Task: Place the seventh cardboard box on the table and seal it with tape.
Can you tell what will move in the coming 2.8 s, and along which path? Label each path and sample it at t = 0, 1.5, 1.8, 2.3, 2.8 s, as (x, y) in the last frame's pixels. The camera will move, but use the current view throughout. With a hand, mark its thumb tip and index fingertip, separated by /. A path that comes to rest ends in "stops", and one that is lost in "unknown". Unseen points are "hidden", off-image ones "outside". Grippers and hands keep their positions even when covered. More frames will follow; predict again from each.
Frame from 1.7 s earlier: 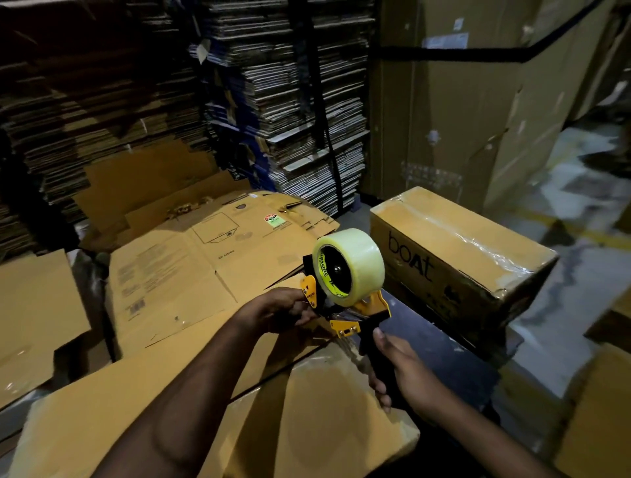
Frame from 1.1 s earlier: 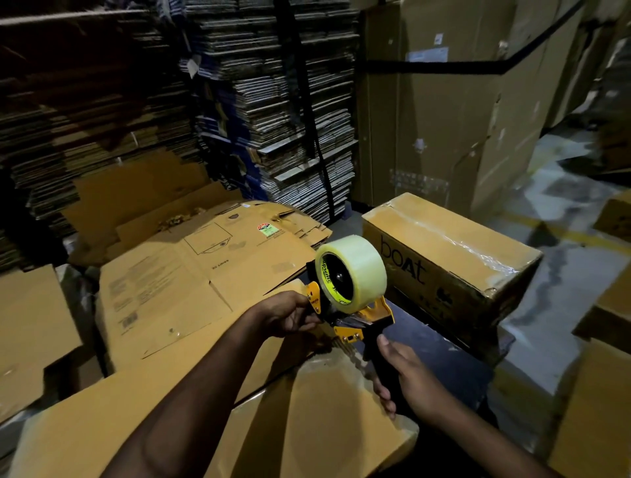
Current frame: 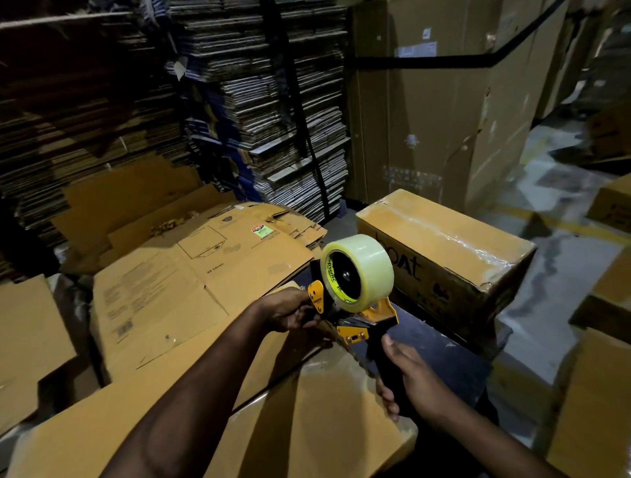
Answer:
left hand: (320, 301)/(314, 311) (293, 271)/(288, 275) (292, 271)/(287, 277) (292, 276)/(287, 283) (292, 278)/(289, 284)
right hand: (378, 337)/(371, 366) (365, 325)/(356, 354) stops

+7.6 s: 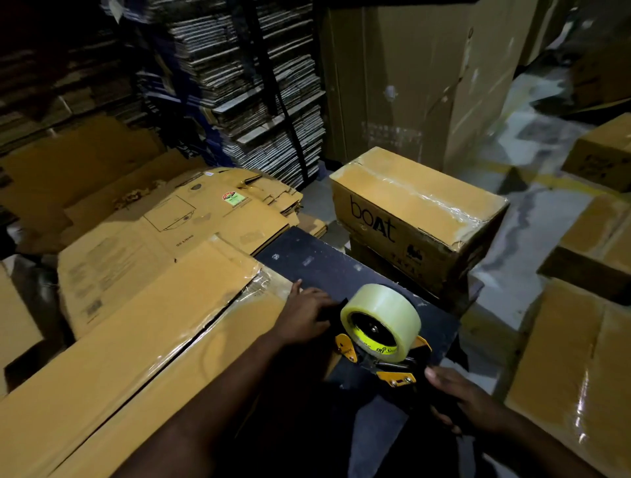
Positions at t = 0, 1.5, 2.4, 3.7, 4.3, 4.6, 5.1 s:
yellow tape dispenser with clear tape roll: (383, 343) (359, 289) stops
left hand: (330, 315)/(338, 297) (337, 305)/(346, 281) (323, 293)/(325, 277) (326, 312)/(299, 284) (269, 297)/(251, 277) (256, 310)/(245, 287) (235, 283)/(232, 274)
right hand: (419, 375)/(419, 400) (381, 311)/(395, 304) (335, 323)/(335, 302) (305, 297)/(296, 299) (257, 265)/(267, 253) (260, 289)/(261, 261) (236, 268)/(235, 257)

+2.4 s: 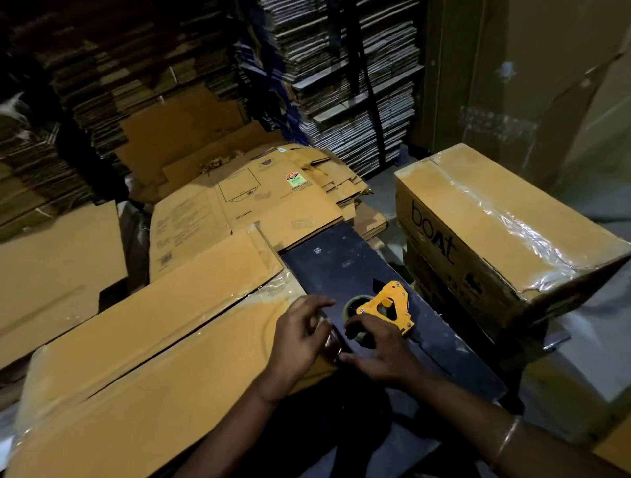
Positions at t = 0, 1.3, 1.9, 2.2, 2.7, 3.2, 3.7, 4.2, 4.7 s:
wide brown cardboard box with taped seams: (163, 355) (154, 357) (166, 347) (167, 347) (172, 346) (199, 329) (202, 329) (204, 332) (207, 331)
left hand: (328, 320)/(336, 302) (325, 342)/(309, 300) (277, 305)/(268, 279) (262, 315)/(260, 287) (250, 282)/(253, 269) (252, 228)/(253, 222) (256, 221)/(258, 225) (262, 226)/(260, 234) (264, 226)/(261, 229)
right hand: (336, 353)/(344, 329) (314, 314)/(310, 309) (275, 269)/(293, 255) (275, 292)/(285, 262) (257, 266)/(261, 252) (262, 265)/(267, 242) (264, 266)/(270, 243) (263, 268)/(268, 239) (282, 329)/(290, 300)

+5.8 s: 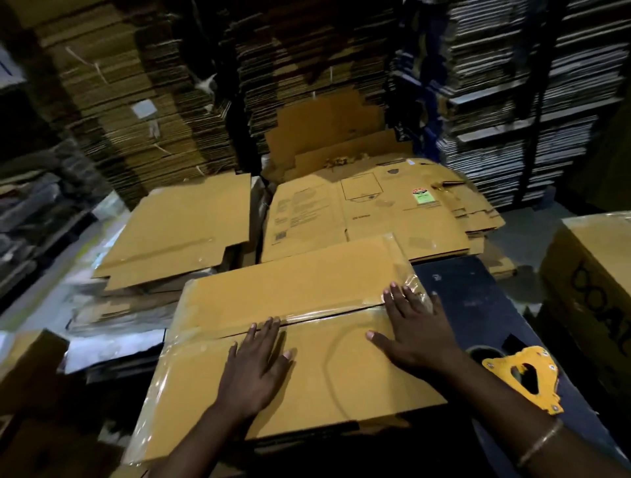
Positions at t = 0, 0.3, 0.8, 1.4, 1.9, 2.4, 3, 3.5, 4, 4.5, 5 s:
wide brown cardboard box with taped seams: (291, 330) (286, 331) (278, 333) (265, 332) (264, 333) (265, 334) (266, 335) (259, 337) (258, 337) (270, 332) (245, 319)
left hand: (287, 351)/(280, 319) (273, 358)/(272, 326) (195, 368)/(206, 334) (207, 369)/(213, 330) (214, 361)/(218, 329) (225, 359)/(229, 326) (202, 358)/(212, 330) (175, 353)/(181, 332) (177, 335)/(176, 320) (186, 282)/(194, 283) (149, 305)/(154, 310)
right hand: (369, 329)/(388, 287) (363, 332)/(381, 293) (326, 333)/(361, 301) (236, 346)/(272, 314) (225, 351)/(259, 319) (224, 354)/(258, 318) (201, 365)/(216, 333) (169, 382)/(189, 342) (136, 423)/(165, 359) (134, 423)/(163, 358) (151, 407)/(171, 363)

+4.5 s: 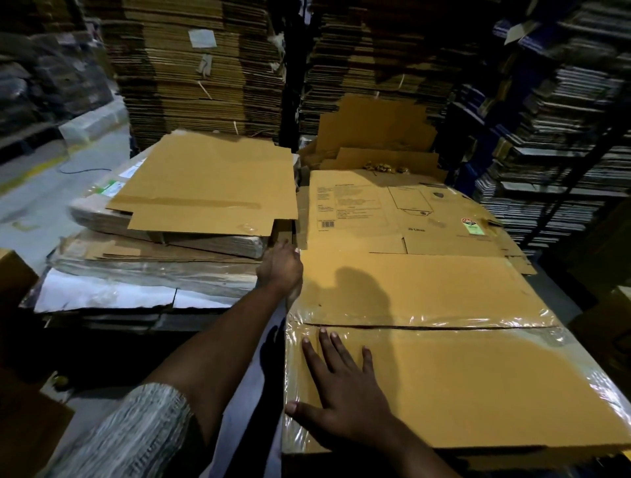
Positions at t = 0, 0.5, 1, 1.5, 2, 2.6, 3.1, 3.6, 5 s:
wide brown cardboard box with taped seams: (434, 333) (402, 316) (400, 368) (436, 378) (452, 380) outside hidden hidden outside
left hand: (296, 250)/(296, 253) (254, 265)/(251, 271) (256, 366)/(240, 383) (349, 357)/(333, 308) (381, 358)/(357, 306) outside outside outside outside
right hand: (287, 404)/(308, 334) (312, 390)/(311, 340) (405, 377)/(398, 355) (463, 386)/(475, 360) (460, 370)/(489, 345) outside unknown

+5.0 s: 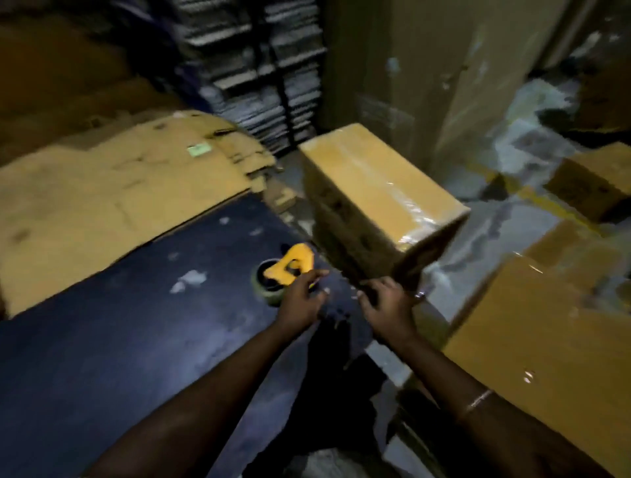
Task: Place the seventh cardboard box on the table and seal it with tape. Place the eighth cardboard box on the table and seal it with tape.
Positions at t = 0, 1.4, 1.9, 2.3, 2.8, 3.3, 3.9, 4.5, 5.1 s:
left hand: (325, 293)/(327, 278) outside outside outside outside outside outside outside outside
right hand: (360, 294)/(362, 293) outside outside outside outside outside outside outside outside/(5, 304)

